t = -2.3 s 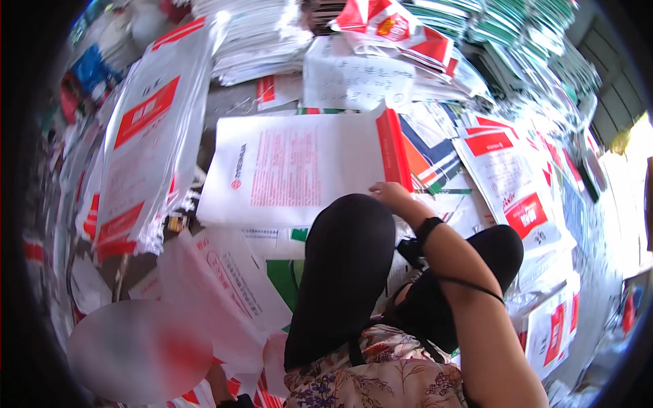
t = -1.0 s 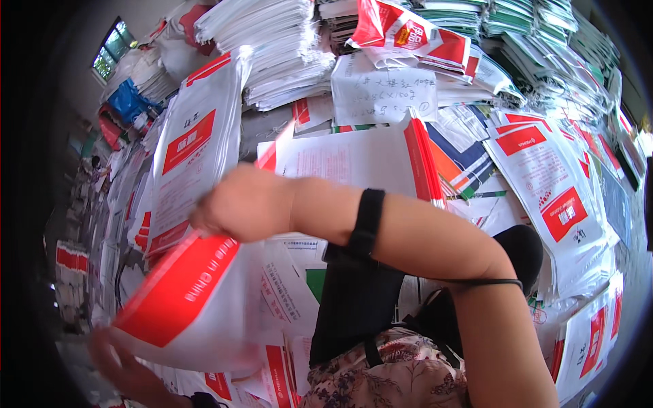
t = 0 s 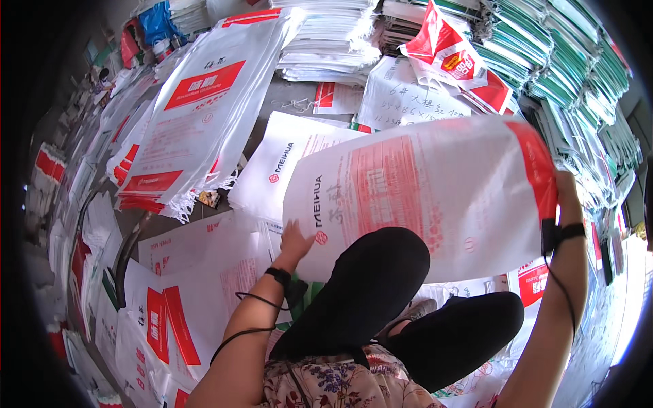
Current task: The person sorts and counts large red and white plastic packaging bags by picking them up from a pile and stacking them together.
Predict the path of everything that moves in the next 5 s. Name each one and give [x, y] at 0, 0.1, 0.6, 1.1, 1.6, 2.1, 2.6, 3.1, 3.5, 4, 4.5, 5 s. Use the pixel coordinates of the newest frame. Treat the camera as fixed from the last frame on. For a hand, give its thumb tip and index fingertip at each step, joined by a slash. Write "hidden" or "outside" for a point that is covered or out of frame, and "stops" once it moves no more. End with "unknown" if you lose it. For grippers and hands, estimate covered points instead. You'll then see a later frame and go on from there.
white and red Meihua bag: [418, 199] [412, 207] [400, 190] [373, 161] [365, 170] [363, 171] [361, 174] [347, 168] [323, 190] stops
left hand: [313, 239]/[296, 221] [310, 260]/[290, 244] [299, 243]/[304, 244] [253, 189]/[255, 192] [266, 209]/[266, 210] [266, 219]/[267, 221] [264, 224]/[266, 227] [276, 227]/[279, 231] [282, 233]/[280, 238] [158, 207]/[178, 189] [193, 183]/[198, 182] [191, 198]/[199, 187]
right hand: [551, 168]/[548, 172] [534, 178]/[530, 183] [507, 162]/[503, 166] [486, 187]/[486, 185] [432, 203]/[437, 191] [432, 207]/[434, 186] [431, 209]/[434, 186] [419, 222]/[411, 208] [418, 252]/[413, 246] [410, 210]/[405, 200] [367, 167]/[358, 156] [222, 186]/[212, 170]

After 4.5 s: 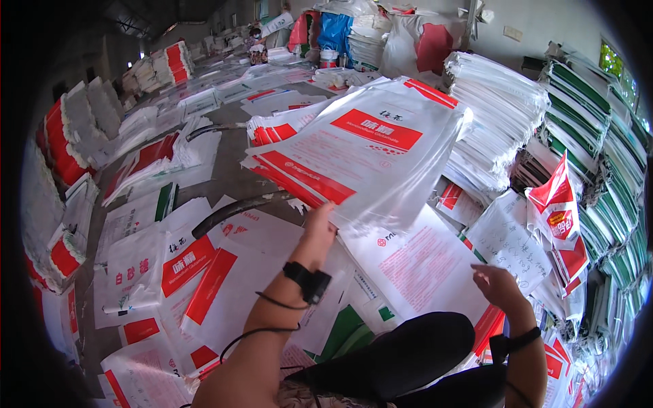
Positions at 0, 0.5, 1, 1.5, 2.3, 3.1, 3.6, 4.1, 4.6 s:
bunch of red and white MSG bags: [362, 148] [362, 151] [359, 155] [357, 127] [364, 159] [367, 158] [379, 129] [365, 156] [380, 114]
left hand: [333, 201]/[336, 203] [333, 214]/[338, 208] [329, 215]/[337, 209] [330, 215]/[340, 209] [336, 216]/[341, 210] [344, 214]/[343, 209] [342, 218]/[340, 210] [344, 214]/[339, 207] [339, 220]/[338, 210]
right hand: [475, 277]/[473, 266] [368, 225]/[365, 207] [352, 230]/[349, 210] [394, 176]/[371, 159] [367, 218]/[367, 217] [369, 230]/[366, 218] [401, 199]/[370, 183] [372, 226]/[369, 212] [420, 175]/[390, 153]

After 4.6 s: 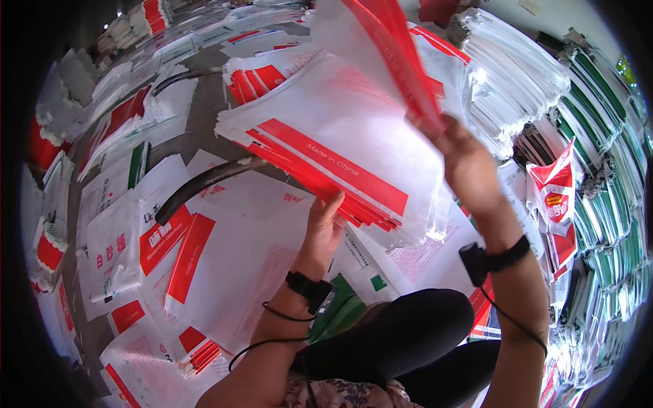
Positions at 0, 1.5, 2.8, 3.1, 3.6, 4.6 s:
bunch of red and white MSG bags: [393, 61] [380, 114] [384, 115] [388, 111] [397, 106] [394, 105]
right hand: [450, 148]/[419, 116] [378, 211]/[383, 185] [396, 210]/[388, 197] [401, 193]/[392, 183] [422, 204]/[404, 178] [448, 203]/[423, 182]

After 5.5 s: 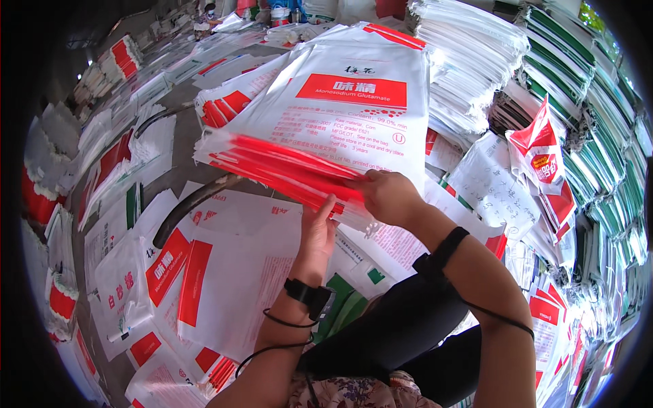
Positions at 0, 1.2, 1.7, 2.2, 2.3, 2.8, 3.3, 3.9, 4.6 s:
bunch of red and white MSG bags: [342, 114] [548, 227] [532, 257] [548, 293] [547, 303] [509, 318] [518, 325] [490, 317] [499, 320]
left hand: [328, 195]/[322, 179] [382, 75]/[370, 56] [361, 219]/[361, 179] [347, 98]/[345, 76] [403, 162]/[403, 143] [472, 262]/[479, 241] [443, 265]/[470, 236] [410, 251]/[419, 237] [413, 276]/[434, 236]

